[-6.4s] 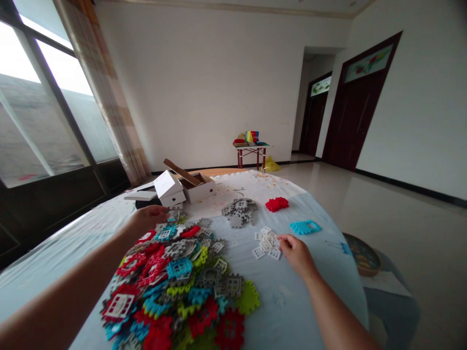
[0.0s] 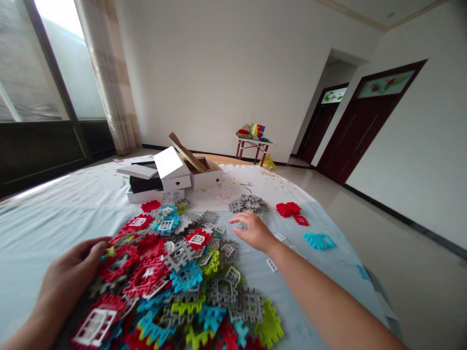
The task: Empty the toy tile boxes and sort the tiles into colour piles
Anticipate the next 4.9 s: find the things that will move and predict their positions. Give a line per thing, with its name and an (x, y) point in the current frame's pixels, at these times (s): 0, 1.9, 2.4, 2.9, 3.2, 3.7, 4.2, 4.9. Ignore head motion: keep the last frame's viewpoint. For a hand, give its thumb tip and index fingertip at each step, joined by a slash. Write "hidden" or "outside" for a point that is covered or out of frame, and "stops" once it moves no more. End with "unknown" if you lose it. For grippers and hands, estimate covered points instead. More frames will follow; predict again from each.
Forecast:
grey gear tile: hidden hidden hidden hidden hidden (197, 246) (244, 211) hidden
right hand: (235, 229)/(229, 225) (302, 218)/(309, 217) (299, 220)/(304, 214) (262, 227)/(258, 221) (216, 269)/(206, 260) (198, 257)/(196, 247) (242, 217)/(240, 207) (215, 281)/(213, 237)

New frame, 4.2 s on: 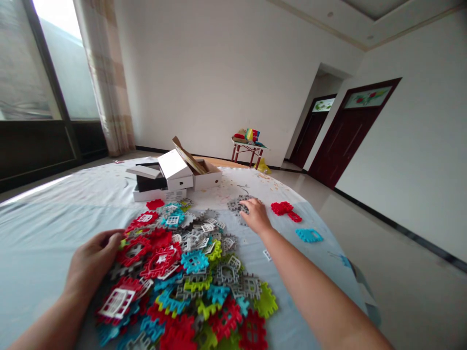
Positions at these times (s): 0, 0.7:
right hand: (241, 213)/(240, 204) (221, 263)/(218, 227)

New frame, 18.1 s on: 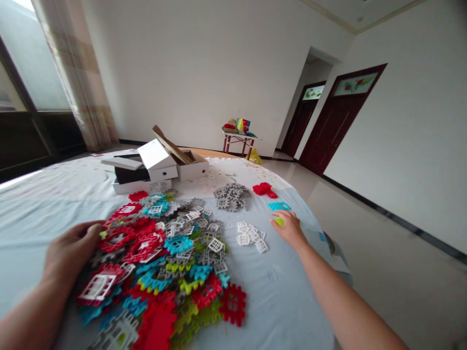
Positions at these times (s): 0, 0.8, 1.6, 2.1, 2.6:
small white window insert: hidden hidden (218, 230) (230, 226) (244, 227)
right hand: (271, 221)/(270, 216) (227, 236)/(223, 234) (218, 233)/(218, 230) (235, 228)/(236, 228) (262, 215)/(260, 215)

